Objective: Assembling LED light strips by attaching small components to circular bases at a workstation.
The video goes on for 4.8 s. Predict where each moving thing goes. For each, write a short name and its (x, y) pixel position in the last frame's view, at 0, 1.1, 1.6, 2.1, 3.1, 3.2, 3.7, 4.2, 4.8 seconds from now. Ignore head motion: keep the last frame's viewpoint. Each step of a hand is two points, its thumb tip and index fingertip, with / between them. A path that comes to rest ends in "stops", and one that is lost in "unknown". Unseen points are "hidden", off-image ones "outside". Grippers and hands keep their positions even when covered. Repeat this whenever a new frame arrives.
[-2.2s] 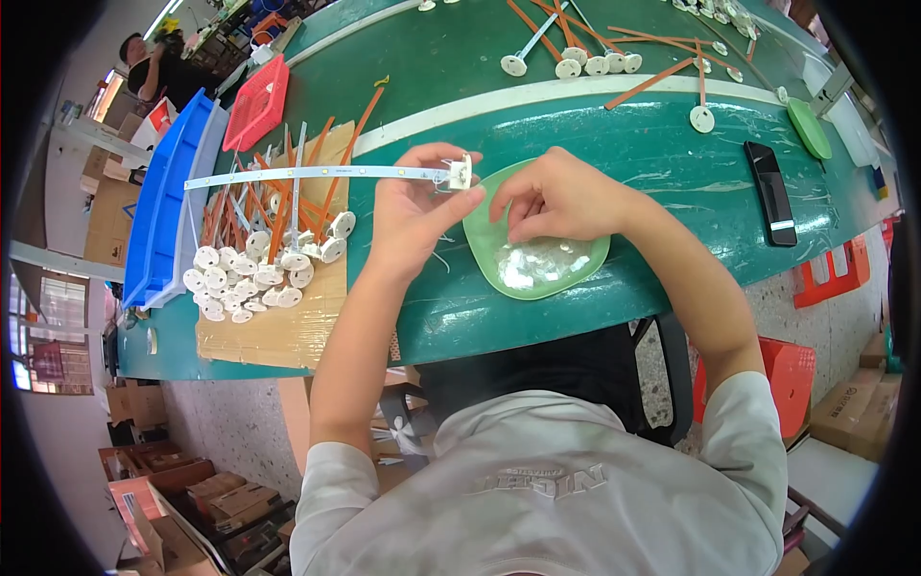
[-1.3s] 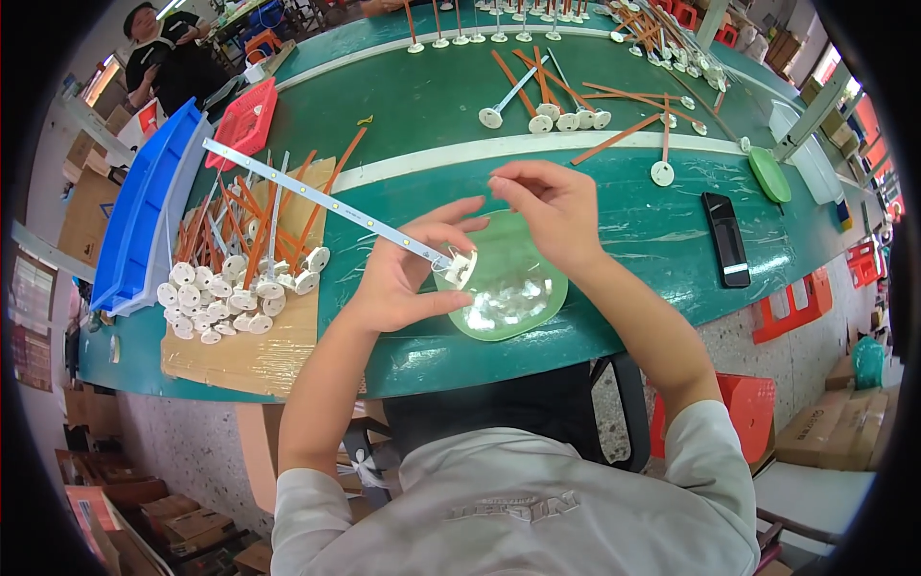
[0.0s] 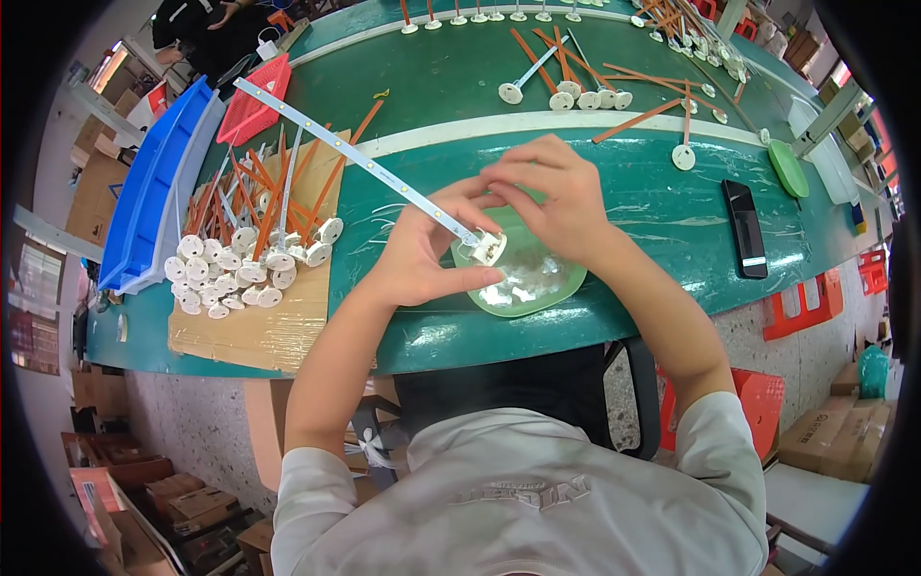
LED strip with round white base: (371, 167) (331, 186) (329, 203) (373, 206) (364, 222) (364, 220) (358, 214) (349, 173) hidden
left hand: (495, 283)/(496, 233) (482, 241)/(473, 197) (467, 234)/(454, 180) (459, 250)/(447, 173) (486, 270)/(468, 193) (483, 275)/(470, 194) (493, 257)/(477, 191) (487, 241)/(486, 190) (213, 236)/(191, 229)
right hand: (503, 185)/(494, 172) (492, 194)/(489, 185) (502, 186)/(502, 176) (490, 220)/(495, 211) (500, 236)/(497, 223) (504, 232)/(501, 226) (502, 225)/(497, 217) (494, 220)/(493, 217) (499, 177)/(504, 176)

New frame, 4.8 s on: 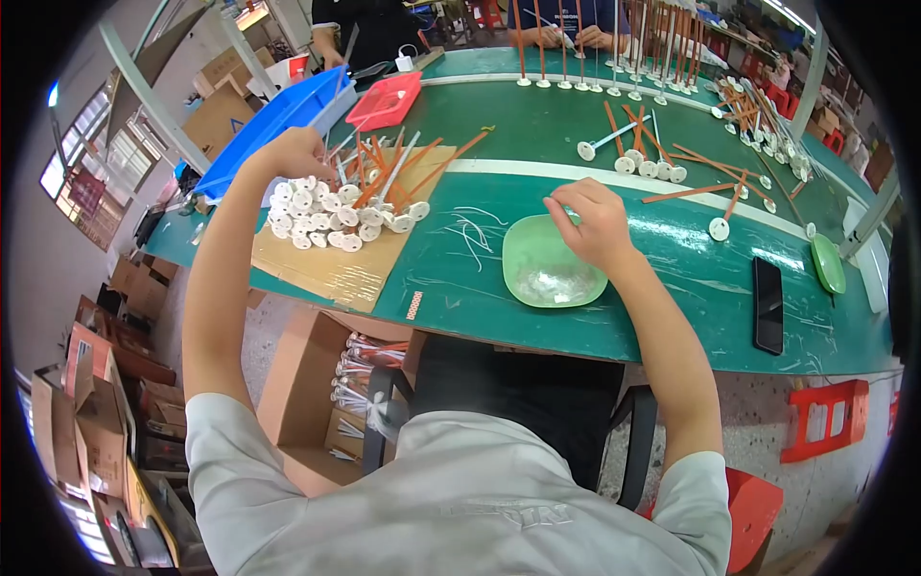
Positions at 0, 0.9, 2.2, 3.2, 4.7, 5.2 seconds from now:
LED strip with round white base: (652, 139) (652, 139) (535, 116) (529, 133) (510, 128) (508, 125)
left hand: (330, 178)/(313, 167) (543, 186)/(532, 189) (556, 214)/(574, 201) (542, 197)/(559, 203) (539, 197)/(550, 188) (515, 192)/(542, 179)
right hand: (555, 201)/(558, 200) (566, 200)/(572, 201) (555, 171)/(544, 176) (565, 212)/(557, 195) (558, 229)/(556, 226) (562, 206)/(565, 194)

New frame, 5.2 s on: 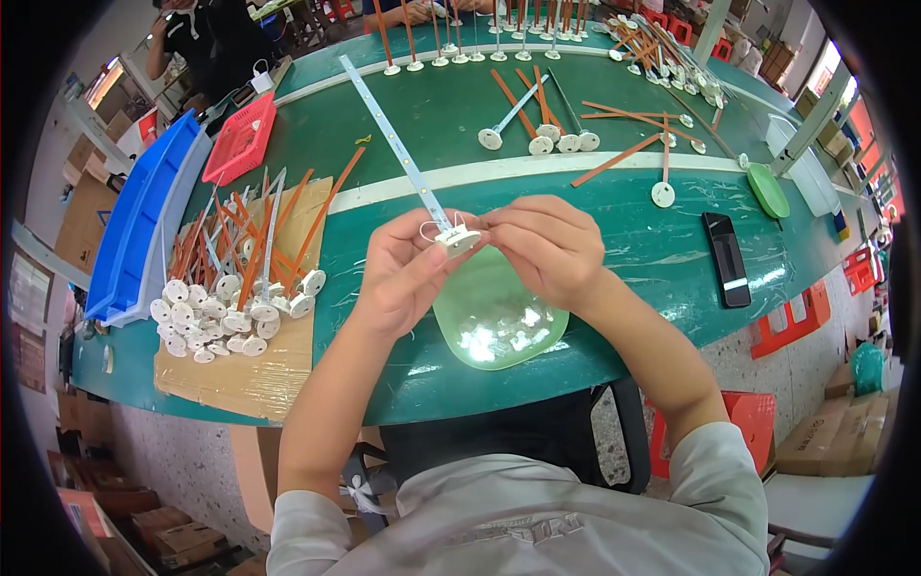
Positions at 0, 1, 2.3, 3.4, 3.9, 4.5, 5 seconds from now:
LED strip with round white base: (403, 156) (410, 156) (390, 150) (392, 141) (366, 147) (352, 185) (344, 244)
left hand: (437, 250)/(465, 216) (457, 235)/(474, 209) (467, 240)/(472, 204) (481, 242)/(482, 217) (471, 246)/(474, 204) (501, 270)/(490, 217) (468, 259)/(445, 190)
right hand: (496, 238)/(499, 227) (513, 225)/(505, 214) (503, 222)/(499, 212) (494, 237)/(513, 217) (499, 230)/(491, 223) (505, 227)/(500, 216) (501, 253)/(496, 249)

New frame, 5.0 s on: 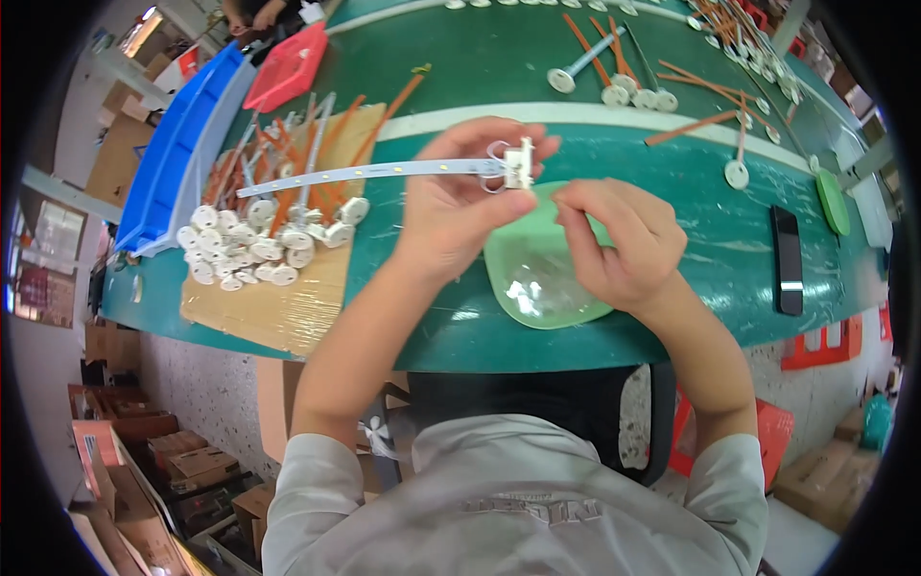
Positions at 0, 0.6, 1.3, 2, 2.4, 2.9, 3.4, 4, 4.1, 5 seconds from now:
LED strip with round white base: (391, 168) (420, 175) (411, 161) hidden hidden hidden hidden hidden hidden hidden
LED strip with round white base: (617, 52) (617, 52) (617, 52) (617, 52) (617, 52) (617, 52) (627, 43) (496, 77) (497, 97) (492, 88)
left hand: (533, 200)/(514, 120) (528, 221)/(525, 142) (545, 220)/(541, 151) (223, 218)/(211, 205) (237, 216)/(227, 204) (256, 211)/(243, 213) (460, 178)/(447, 169) (533, 172)/(555, 178) (511, 169)/(547, 175) (541, 202)/(535, 194)
right hand: (569, 199)/(566, 193) (565, 205)/(564, 201) (564, 207)/(561, 200) (551, 189)/(554, 188) (544, 196)/(547, 195) (567, 124)/(568, 114) (634, 87)/(621, 71) (555, 206)/(549, 174) (554, 208)/(552, 176) (552, 214)/(550, 188)

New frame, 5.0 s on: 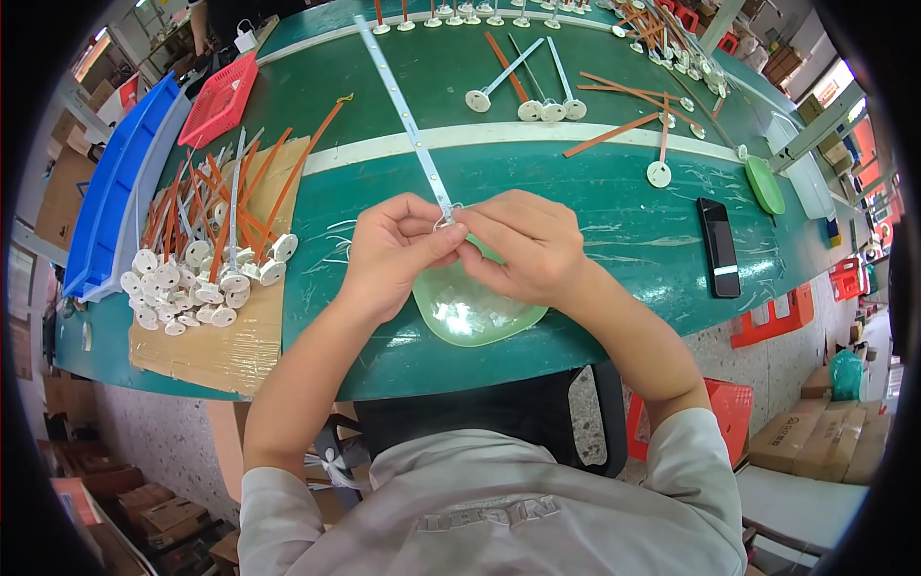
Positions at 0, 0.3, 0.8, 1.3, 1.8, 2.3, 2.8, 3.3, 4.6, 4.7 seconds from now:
LED strip with round white base: (404, 120) (398, 127) (404, 141) (348, 134) (369, 138) (372, 142) (363, 147) (353, 152) (371, 215) (371, 211)
left hand: (456, 227)/(451, 219) (454, 226)/(447, 223) (424, 210)/(445, 180) (416, 191)/(404, 150) (435, 209)/(418, 157) (427, 202)/(416, 156) (355, 168)/(342, 125) (420, 209)/(417, 166) (436, 255)/(437, 177) (438, 256)/(444, 188)
right hand: (468, 237)/(462, 213) (472, 233)/(466, 218) (474, 220)/(467, 208) (457, 266)/(450, 247) (465, 304)/(457, 288) (468, 256)/(459, 248) (463, 263)/(462, 255) (470, 226)/(470, 214) (473, 246)/(474, 240) (474, 246)/(475, 241)

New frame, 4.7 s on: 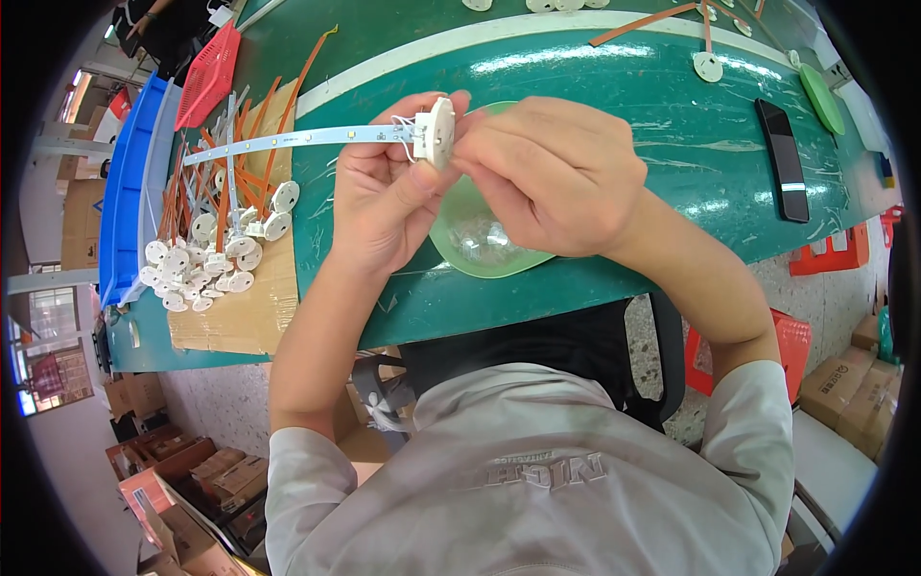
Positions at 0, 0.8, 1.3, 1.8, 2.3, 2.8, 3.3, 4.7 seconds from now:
LED strip with round white base: outside outside outside outside (304, 52) (345, 71) (278, 79) (285, 137)
left hand: (427, 173)/(427, 90) (212, 227)/(193, 250) (224, 184)/(204, 187) (382, 89)/(395, 103) (425, 132)/(456, 96) (412, 121)/(446, 95) (415, 110)/(412, 84) (391, 168)/(375, 91)
right hand: (474, 153)/(468, 146) (475, 136)/(474, 132) (465, 111)/(463, 104) outside (453, 140)/(419, 125) (463, 117)/(443, 101) (488, 177)/(486, 160) (441, 143)/(429, 131)

